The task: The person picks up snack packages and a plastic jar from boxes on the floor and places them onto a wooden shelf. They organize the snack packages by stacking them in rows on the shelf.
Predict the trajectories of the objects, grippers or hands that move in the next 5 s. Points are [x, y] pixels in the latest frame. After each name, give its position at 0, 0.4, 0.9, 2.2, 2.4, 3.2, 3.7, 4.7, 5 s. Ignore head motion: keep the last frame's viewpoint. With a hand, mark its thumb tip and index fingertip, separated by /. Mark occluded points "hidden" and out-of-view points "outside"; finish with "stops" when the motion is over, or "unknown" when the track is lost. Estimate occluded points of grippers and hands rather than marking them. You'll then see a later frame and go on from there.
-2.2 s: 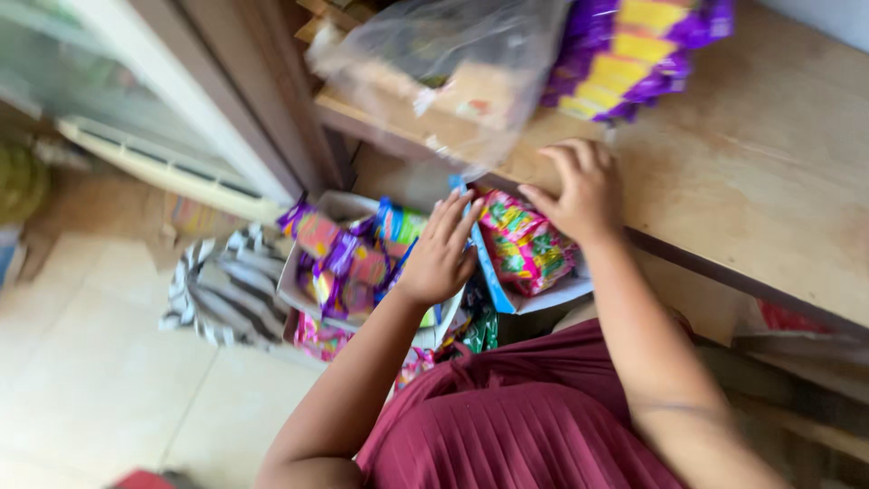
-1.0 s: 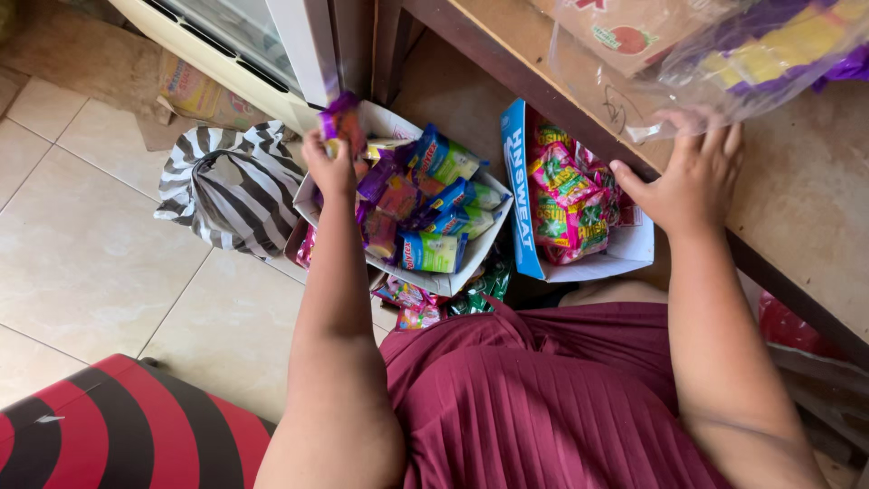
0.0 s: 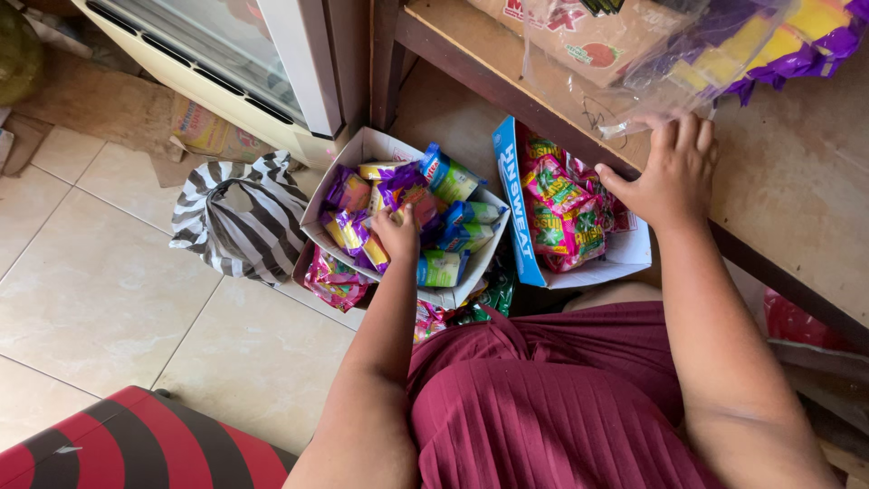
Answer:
bunch of purple and yellow packets: [410, 201] [430, 217] [495, 225] [474, 234] [482, 228] [660, 207] [707, 97] [748, 83] [731, 97]
left hand: [408, 206]/[389, 207] [418, 222]/[403, 219] [392, 242]/[353, 233] [480, 252]/[425, 224] [480, 247]/[434, 218] [620, 243]/[600, 190] [604, 176]/[631, 134] [600, 176]/[620, 136] [601, 169]/[615, 132]
right hand: [604, 168]/[645, 124] [562, 202]/[582, 177] [495, 236]/[505, 198] [487, 263]/[476, 212] [489, 266]/[486, 202] [652, 227]/[657, 180] [695, 120]/[702, 100] [688, 141]/[748, 104] [685, 137]/[757, 116]

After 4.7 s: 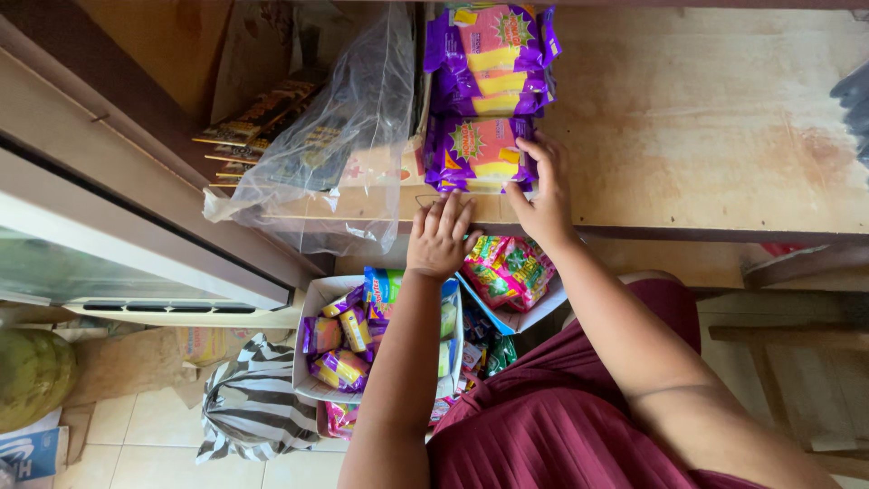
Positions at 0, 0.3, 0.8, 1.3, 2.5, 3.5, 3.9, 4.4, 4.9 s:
bunch of purple and yellow packets: [481, 149] [483, 171] stops
bunch of purple and yellow packets: [341, 369] [341, 369] [341, 369] [337, 369] [385, 310] [505, 168] [492, 124] [489, 111] [483, 103]
left hand: [481, 230]/[471, 198] [477, 225]/[466, 197] [405, 355]/[384, 330] [365, 370]/[331, 358] [402, 343]/[357, 315] [467, 278]/[438, 228] [454, 238]/[451, 206] [448, 246]/[452, 206] [444, 243]/[451, 203]
right hand: [511, 180]/[523, 141] [500, 183]/[527, 149] [482, 230]/[476, 226] [482, 227]/[473, 223] [418, 332]/[408, 293] [549, 183]/[555, 138] [534, 110]/[550, 92] [570, 121]/[587, 93] [522, 157]/[548, 111]

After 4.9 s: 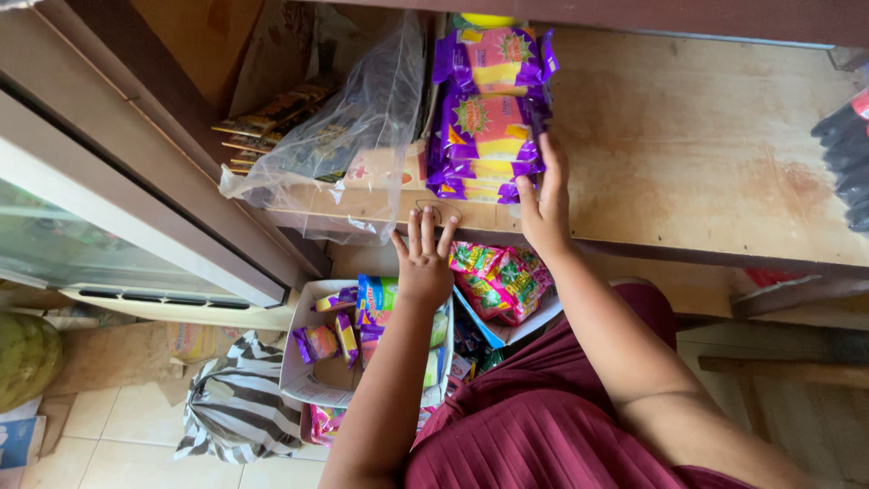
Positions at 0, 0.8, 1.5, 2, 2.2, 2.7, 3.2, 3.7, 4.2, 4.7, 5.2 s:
bunch of purple and yellow packets: [489, 126] [498, 143] stops
purple, pink and yellow packet: [316, 342] [306, 351] [314, 340] [368, 321] [390, 302] [414, 290] [432, 311] [471, 268] [528, 85] [507, 85] [507, 39]
purple, pink and yellow packet: [346, 338] [346, 338] [336, 334] [334, 331] [346, 312] [355, 315] [412, 311] [452, 274] [519, 114] [501, 114] [504, 102]
left hand: [442, 255]/[453, 217] [332, 365]/[300, 352] [338, 349]/[327, 355] [359, 347]/[360, 343] [386, 338]/[370, 331] [368, 338]/[356, 355] [422, 348]/[375, 305] [451, 292]/[423, 273] [463, 257]/[460, 222] [454, 268]/[461, 220] [452, 270]/[461, 220]
right hand: [521, 177]/[547, 138] [457, 239]/[449, 218] [457, 238]/[451, 220] [419, 297]/[424, 257] [403, 323]/[402, 287] [441, 291]/[427, 266] [449, 300]/[435, 282] [482, 312]/[486, 274] [538, 140]/[548, 89] [517, 139]/[523, 87] [534, 46]/[545, 14]

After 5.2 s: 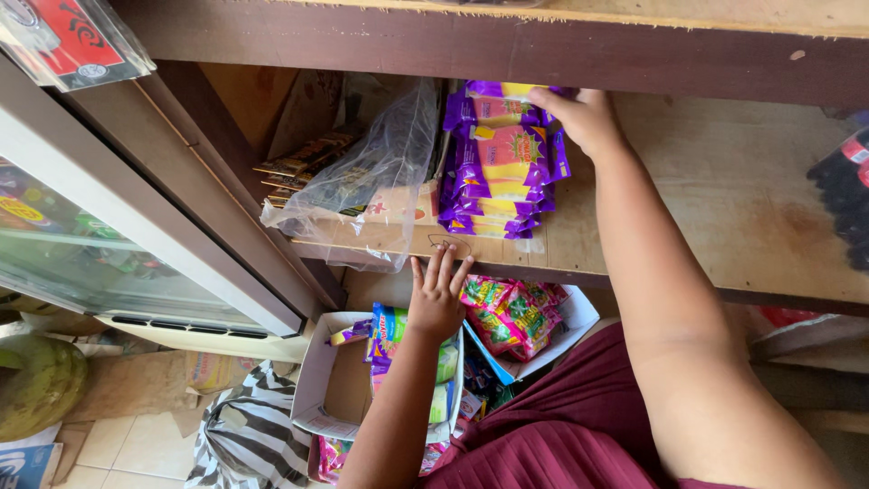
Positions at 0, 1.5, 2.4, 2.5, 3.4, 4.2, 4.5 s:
purple, pink and yellow packet: [509, 92] [502, 69] stops
small bunch of purple and yellow packets: [383, 374] [383, 374] [373, 378] [377, 373] [364, 342] [315, 354] [376, 413]
left hand: [460, 302]/[469, 255] [456, 295]/[468, 250] [413, 411]/[384, 380] [406, 390]/[382, 372] [370, 364]/[356, 352] [331, 368]/[313, 356] [374, 422]/[349, 404]
right hand: [534, 99]/[544, 71] [576, 200]/[546, 181] [510, 275]/[513, 256] [510, 275]/[513, 257] [511, 265]/[514, 248] [506, 259]/[507, 245] [502, 270]/[502, 271]

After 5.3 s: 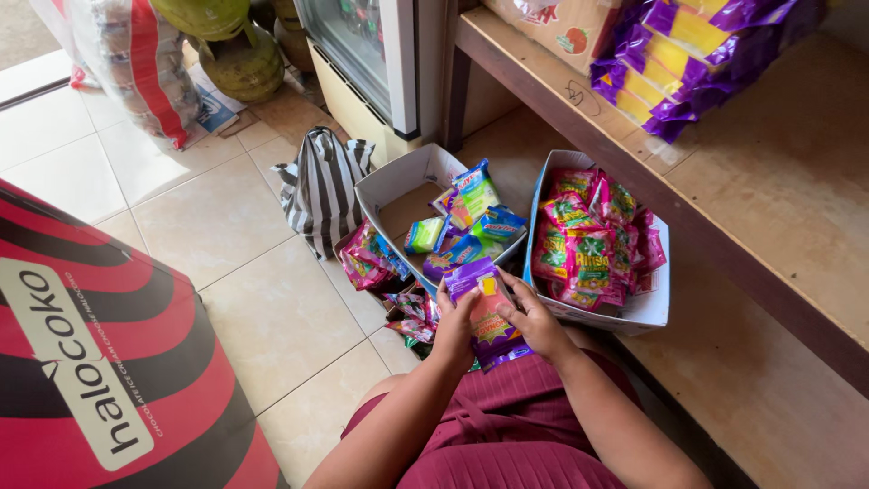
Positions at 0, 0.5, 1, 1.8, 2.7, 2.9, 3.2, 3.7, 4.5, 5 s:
small bunch of purple and yellow packets: [489, 312] [584, 280] [792, 197] [797, 158] [806, 134] [811, 140] [833, 133] [803, 127] [794, 142] [799, 140]
left hand: [473, 291]/[449, 275] [571, 267]/[537, 237] [707, 234]/[711, 174] [696, 233]/[701, 189] [702, 229]/[707, 186] stops
right hand: [499, 306]/[498, 272] [604, 298]/[607, 262] [821, 213]/[817, 181] [786, 210]/[814, 160] [792, 180]/[832, 131] [807, 195]/[842, 141] [817, 184]/outside [753, 161]/[827, 122] [750, 168]/[827, 133] [739, 173]/[845, 124]

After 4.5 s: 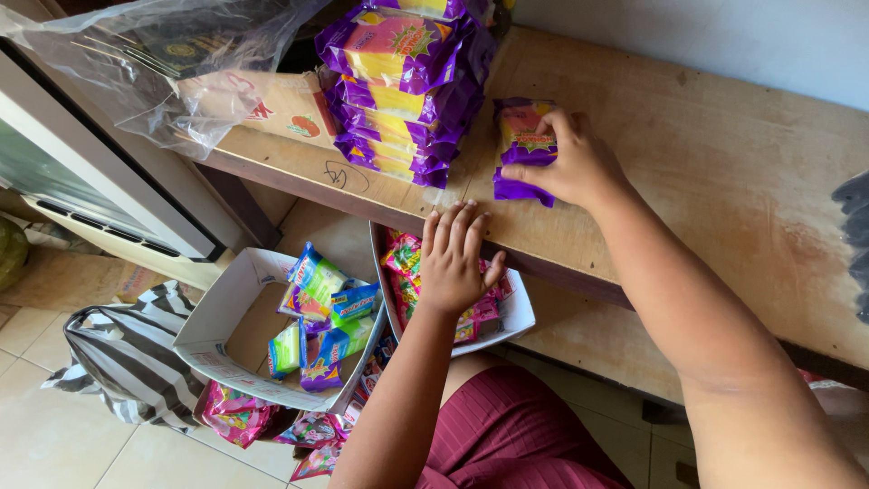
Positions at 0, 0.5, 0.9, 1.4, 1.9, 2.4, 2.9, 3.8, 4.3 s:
small bunch of purple and yellow packets: [525, 147] [528, 142] [534, 133] [518, 126] [514, 125] [520, 128] [522, 130] [525, 139] [525, 139]
left hand: [502, 248]/[484, 211] [503, 248]/[484, 211] [501, 249]/[483, 212] [501, 249]/[482, 213] [500, 248]/[482, 212] [500, 250]/[482, 213] [500, 249]/[483, 211] [491, 258]/[483, 216] [361, 428]/[346, 399]
right hand: [509, 177]/[545, 125] [504, 182]/[552, 114] [556, 188]/[556, 120] [538, 165]/[534, 115] [524, 173]/[527, 100] [535, 165]/[533, 110] [543, 172]/[536, 113] [541, 142]/[549, 91] [400, 418]/[415, 405]

